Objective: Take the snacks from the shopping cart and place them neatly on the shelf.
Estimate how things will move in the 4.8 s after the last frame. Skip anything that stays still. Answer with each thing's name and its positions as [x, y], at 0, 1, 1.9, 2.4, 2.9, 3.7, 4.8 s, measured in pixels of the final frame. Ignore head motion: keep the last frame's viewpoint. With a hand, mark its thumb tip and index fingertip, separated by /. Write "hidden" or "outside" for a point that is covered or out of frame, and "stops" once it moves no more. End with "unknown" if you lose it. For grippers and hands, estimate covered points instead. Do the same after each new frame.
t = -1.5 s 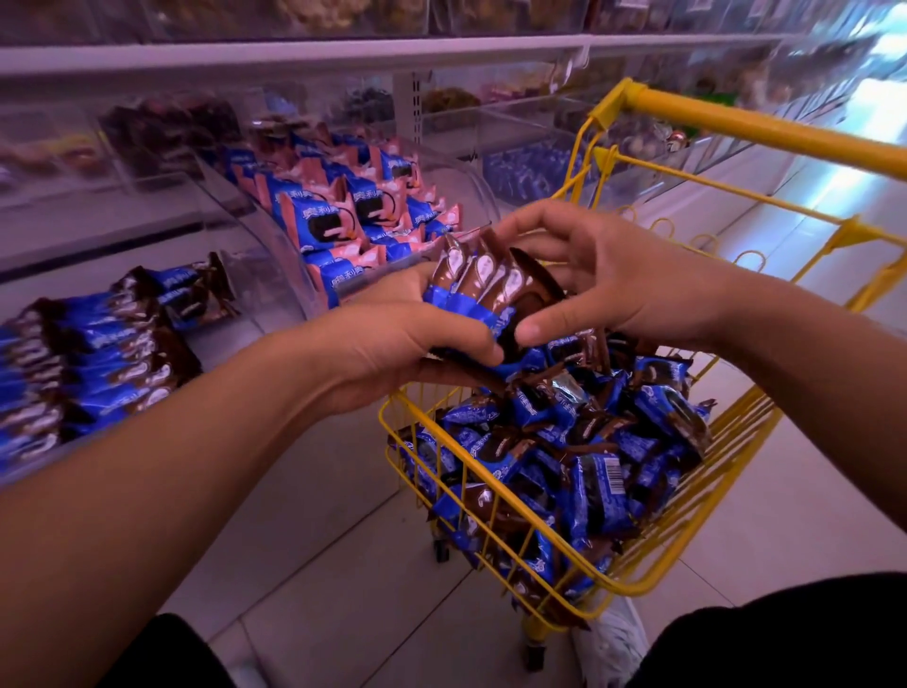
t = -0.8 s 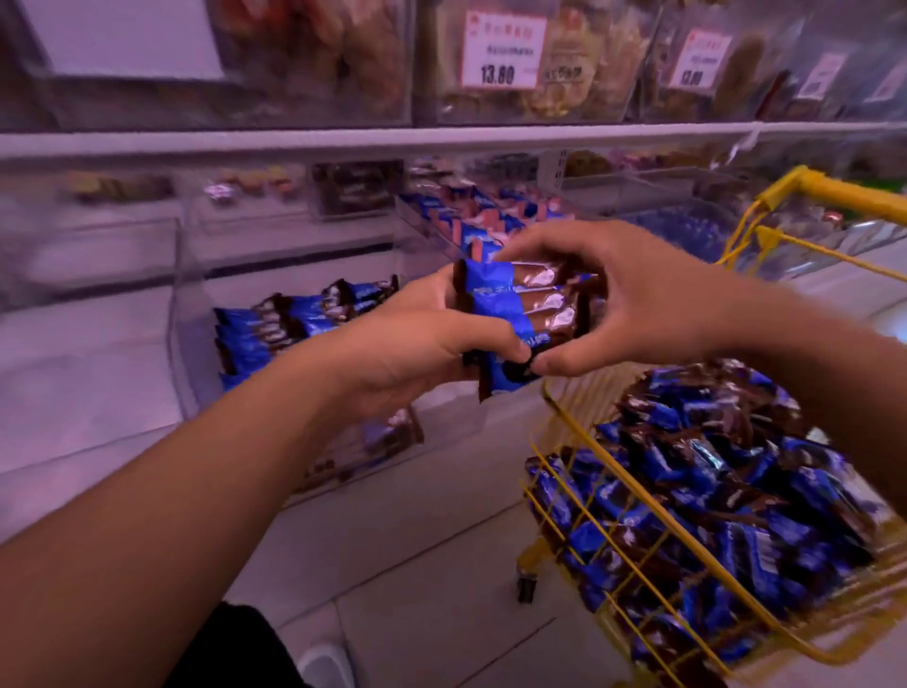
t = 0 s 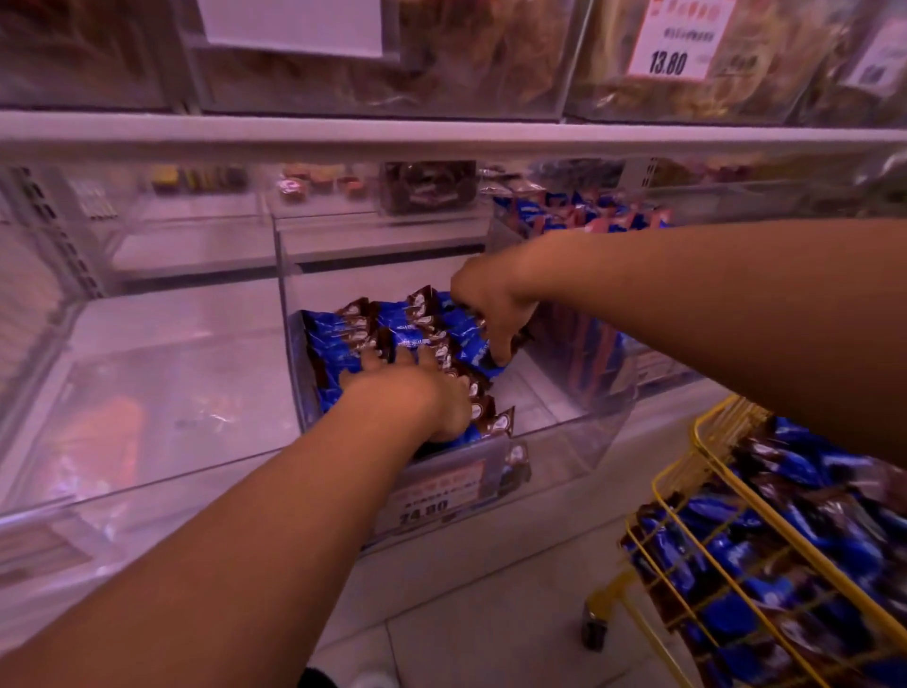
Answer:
bunch of blue and brown snack packs: hidden hidden hidden [780, 637] [788, 632] [862, 447] outside
left hand: [454, 390]/[440, 358] [786, 334]/[727, 339] [742, 561]/[721, 518] [713, 665]/[724, 560] [699, 633]/[677, 592] [869, 419]/[842, 420] [885, 383]/[820, 353]
right hand: [494, 365]/[478, 315] [808, 381]/[818, 370] outside/[812, 567] outside outside/[788, 628] outside/[845, 418] outside

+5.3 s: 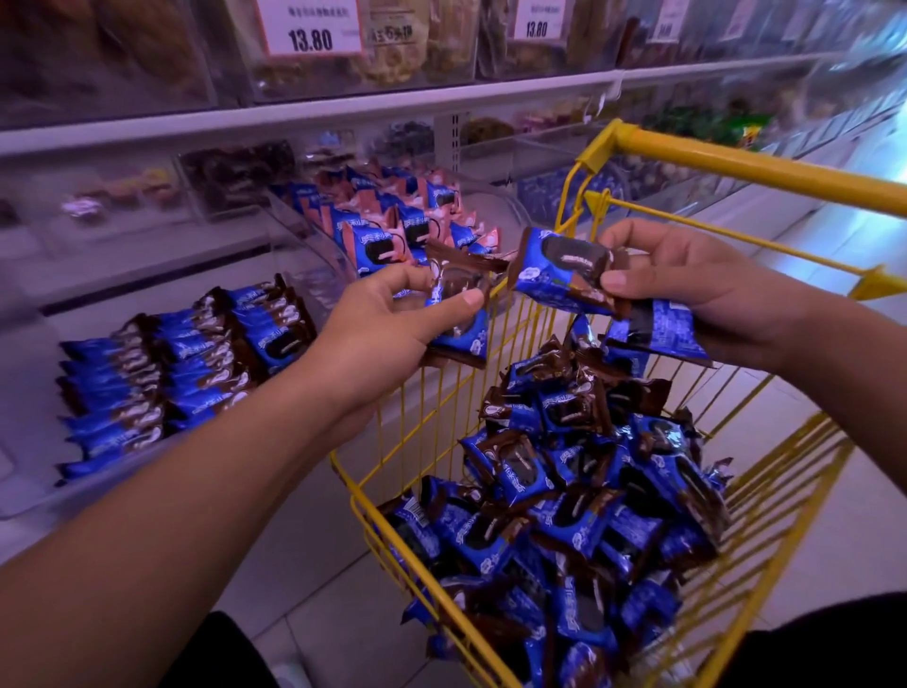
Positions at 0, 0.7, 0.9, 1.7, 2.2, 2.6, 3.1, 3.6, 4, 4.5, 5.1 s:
bunch of blue and brown snack packs: [546, 288] [527, 343] [524, 357] [507, 295] [496, 298] [430, 309] [221, 303] [281, 357] [291, 363] stops
left hand: [476, 293]/[467, 288] [525, 367]/[517, 319] [528, 400]/[508, 294] [496, 339]/[453, 281] [452, 262]/[476, 274] [454, 327]/[410, 275] [194, 294]/[234, 266] [253, 388]/[241, 362] [238, 367]/[217, 360] [552, 451]/[510, 415] [539, 505]/[536, 419]
right hand: [609, 287]/[605, 257] [553, 356]/[543, 325] [549, 371]/[531, 338] [580, 281]/[554, 280] [532, 308]/[522, 291] [462, 364]/[442, 242] [242, 335]/[209, 281] [300, 385]/[256, 330] [289, 371]/[240, 301] [577, 446]/[552, 365] [582, 430]/[544, 374]

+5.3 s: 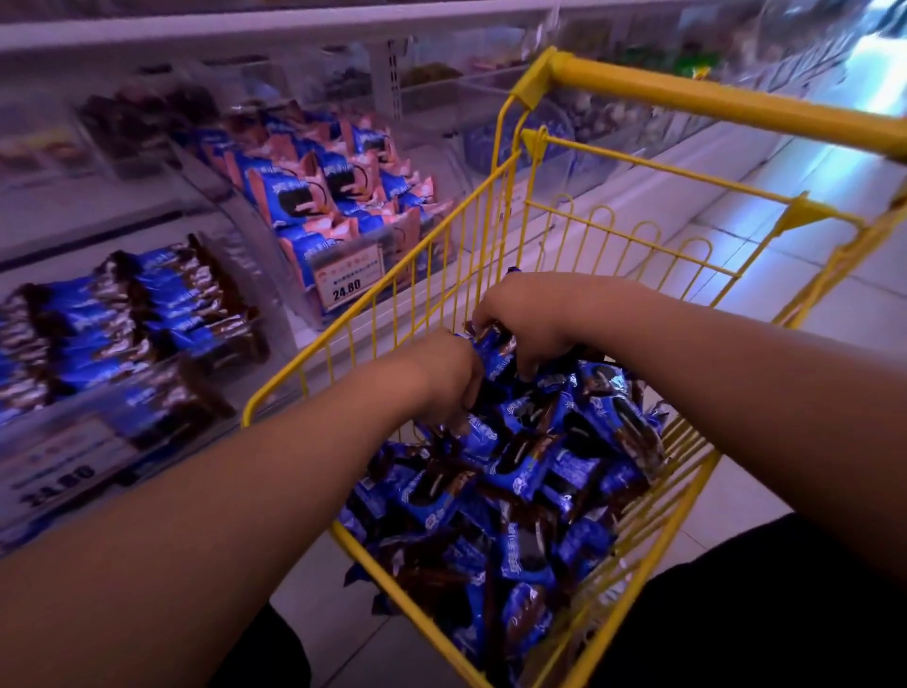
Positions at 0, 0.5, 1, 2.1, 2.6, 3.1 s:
bunch of blue and brown snack packs: [492, 355] [479, 304] [469, 270] [432, 257] [394, 266] [313, 222]
left hand: [469, 429]/[467, 402] [418, 312]/[436, 332] [419, 295]/[449, 302] [383, 287]/[387, 253] [384, 234]/[384, 227] [317, 214]/[265, 184]
right hand: [523, 380]/[482, 332] [532, 340]/[504, 316] [517, 140]/[453, 229] [476, 248]/[449, 202] [409, 289]/[395, 223] [456, 249]/[430, 229]

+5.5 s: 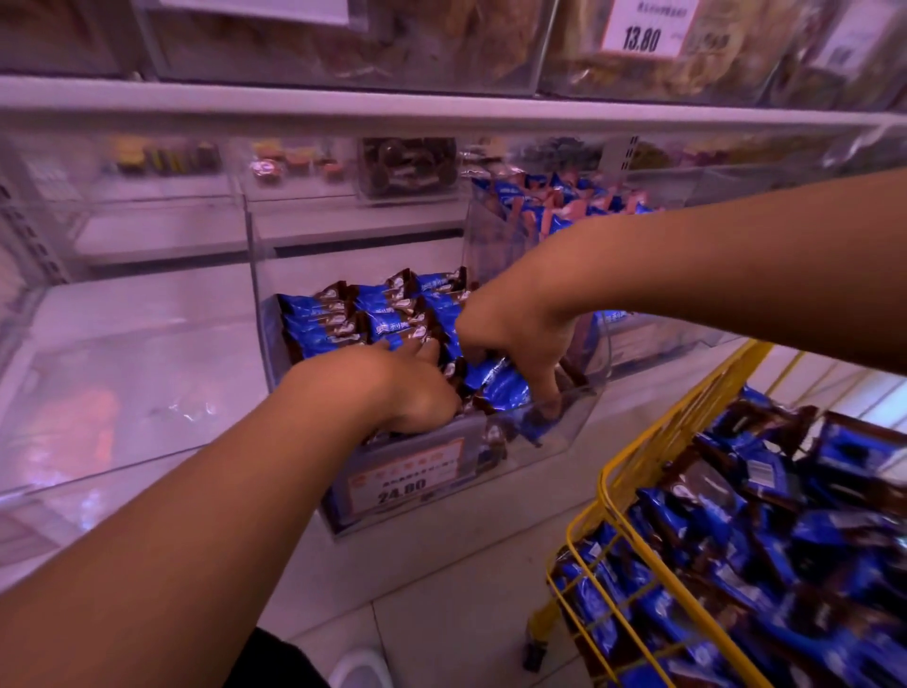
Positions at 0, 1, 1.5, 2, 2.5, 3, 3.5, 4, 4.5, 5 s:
bunch of blue and brown snack packs: [519, 390] [534, 418] stops
bunch of blue and brown snack packs: hidden hidden hidden [730, 423] [800, 436] [744, 362] [721, 354] [712, 365] [669, 371] [650, 353]
left hand: [459, 391]/[437, 335] [628, 305]/[573, 326] [730, 542]/[734, 465] [700, 539]/[693, 493] [807, 463]/[755, 467] [651, 346]/[650, 350] [644, 351]/[639, 295] [695, 366]/[686, 322] [635, 361]/[642, 328] [614, 348]/[608, 323]
right hand: [535, 422]/[510, 366] [666, 345]/[710, 336] [744, 453]/[754, 388] [737, 440]/[752, 397] [808, 441]/[801, 417] [882, 447]/[769, 324] [845, 409]/[754, 328] [779, 408]/[731, 335] [771, 395]/[726, 316] [735, 374]/[711, 338]

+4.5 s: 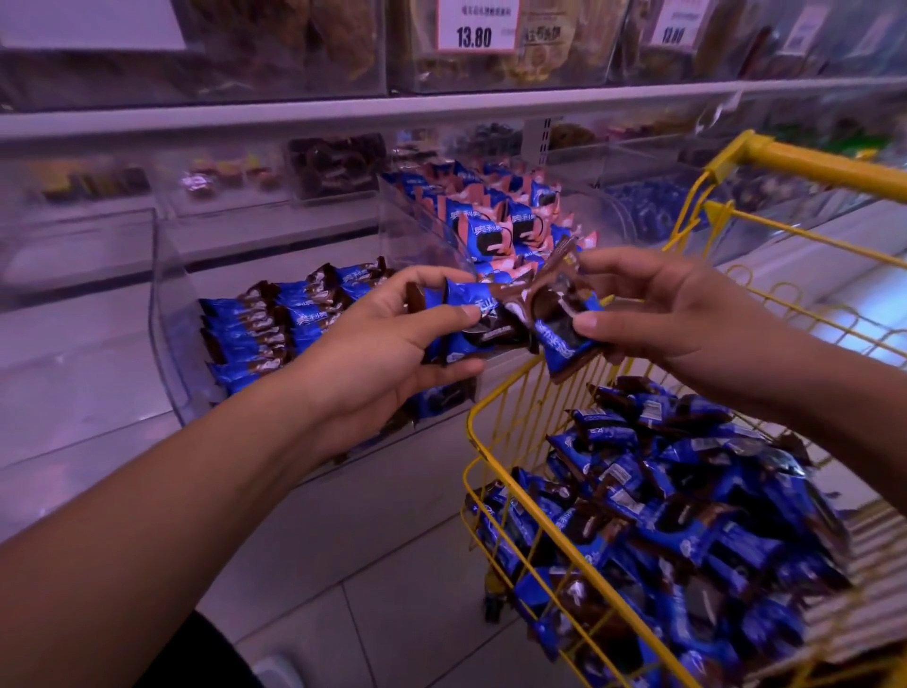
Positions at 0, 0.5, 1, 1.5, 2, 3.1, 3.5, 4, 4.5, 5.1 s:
bunch of blue and brown snack packs: [510, 318] [490, 304] [398, 256] [261, 255] [238, 289] [229, 290] stops
bunch of blue and brown snack packs: hidden hidden hidden hidden hidden hidden hidden [684, 403] [597, 351] [566, 314]
left hand: [479, 313]/[479, 284] [462, 304]/[465, 285] [400, 296]/[359, 221] [167, 263]/[177, 263] [164, 273]/[177, 288] [643, 434]/[622, 392] [617, 470]/[595, 428] [647, 383]/[629, 404] [523, 334]/[536, 349] [499, 317]/[490, 283]
right hand: [582, 326]/[559, 267] [541, 310]/[534, 285] [407, 295]/[386, 244] [256, 282]/[253, 272] [224, 313]/[190, 253] [657, 432]/[658, 378] [695, 468]/[680, 417] [703, 388]/[699, 395] [640, 292]/[602, 326] [621, 313]/[597, 312]

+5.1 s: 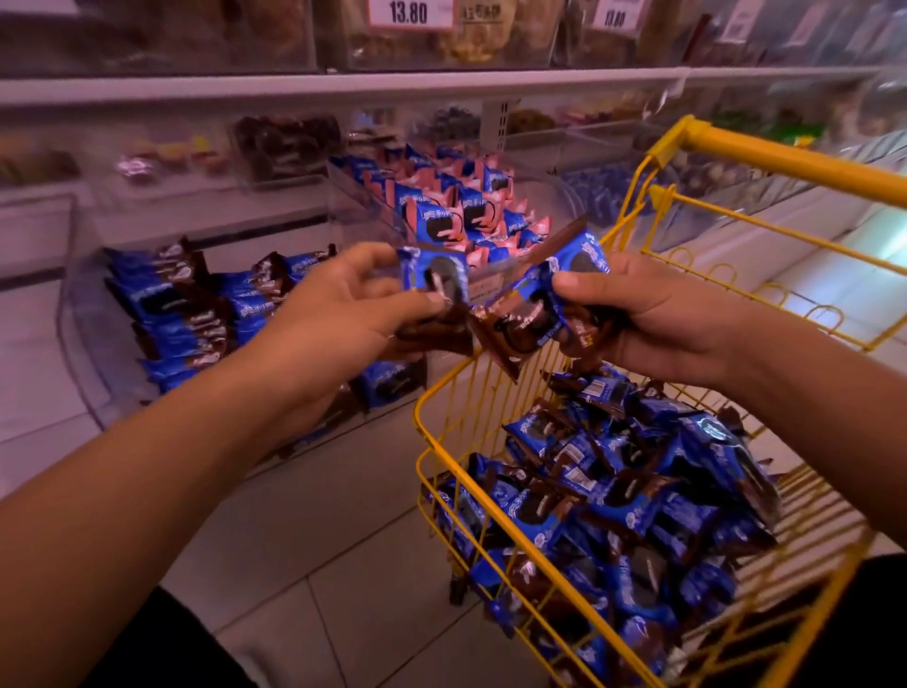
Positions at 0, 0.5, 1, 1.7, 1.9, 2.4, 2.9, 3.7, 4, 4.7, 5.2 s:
bunch of blue and brown snack packs: [503, 298] [524, 296] [499, 276] [425, 271] [260, 208] [184, 303] [179, 317] [178, 326] stops
blue and brown snack pack: hidden hidden hidden hidden hidden hidden hidden hidden hidden [548, 352] [404, 308]
bunch of blue and brown snack packs: hidden hidden hidden hidden hidden hidden hidden hidden hidden [646, 370] [518, 307]
left hand: [439, 302]/[431, 269] [506, 342]/[501, 289] [475, 299]/[443, 256] [416, 320]/[382, 229] [129, 238]/[125, 212] [77, 288]/[90, 301] [86, 298]/[95, 307] [602, 523]/[554, 457] [550, 536]/[543, 491] [567, 356]/[558, 348] [433, 298]/[441, 307]
right hand: [553, 295]/[533, 295] [530, 261]/[503, 253] [534, 279]/[506, 250] [460, 278]/[395, 280] [267, 237]/[261, 243] [163, 333]/[161, 280] [136, 345]/[134, 266] [697, 487]/[638, 404] [701, 494]/[669, 465] [639, 335]/[636, 332] [552, 284]/[476, 282]

